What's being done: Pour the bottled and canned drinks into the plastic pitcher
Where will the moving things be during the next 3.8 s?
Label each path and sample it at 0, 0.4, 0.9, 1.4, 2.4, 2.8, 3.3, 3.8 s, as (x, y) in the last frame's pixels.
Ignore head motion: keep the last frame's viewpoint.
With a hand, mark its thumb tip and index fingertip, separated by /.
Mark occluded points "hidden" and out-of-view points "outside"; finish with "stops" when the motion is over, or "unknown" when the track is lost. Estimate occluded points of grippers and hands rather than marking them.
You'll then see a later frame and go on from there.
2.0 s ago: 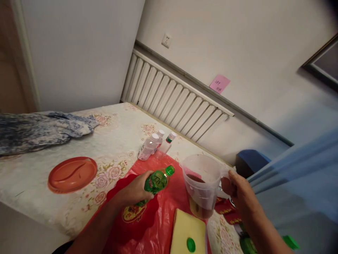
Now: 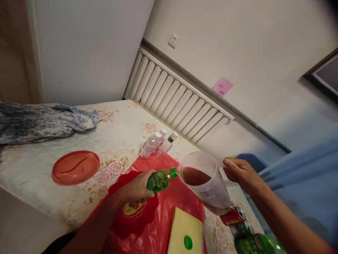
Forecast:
translucent plastic pitcher: (205, 183) (206, 183) (206, 183) (206, 182) (206, 182) (206, 182) (204, 182) (196, 177)
left hand: (153, 194)/(160, 180) (152, 193)/(160, 180) (153, 194)/(160, 179) (155, 193)/(160, 179) (154, 194)/(161, 179) (154, 194)/(161, 179) (153, 194)/(161, 179) (152, 192)/(160, 173)
right hand: (223, 160)/(232, 174) (222, 160)/(233, 174) (222, 159)/(233, 173) (222, 159)/(233, 173) (221, 158)/(233, 171) (221, 158)/(233, 171) (221, 159)/(231, 174) (221, 163)/(222, 177)

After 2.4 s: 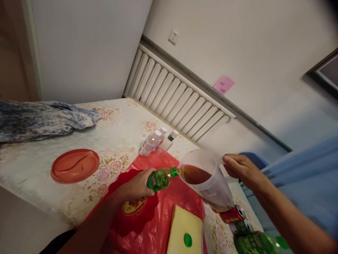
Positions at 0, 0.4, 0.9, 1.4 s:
translucent plastic pitcher: (206, 181) (206, 181) (204, 180) (196, 175)
right hand: (221, 157)/(233, 169) (221, 156)/(233, 170) (222, 158)/(232, 173) (222, 161)/(223, 175)

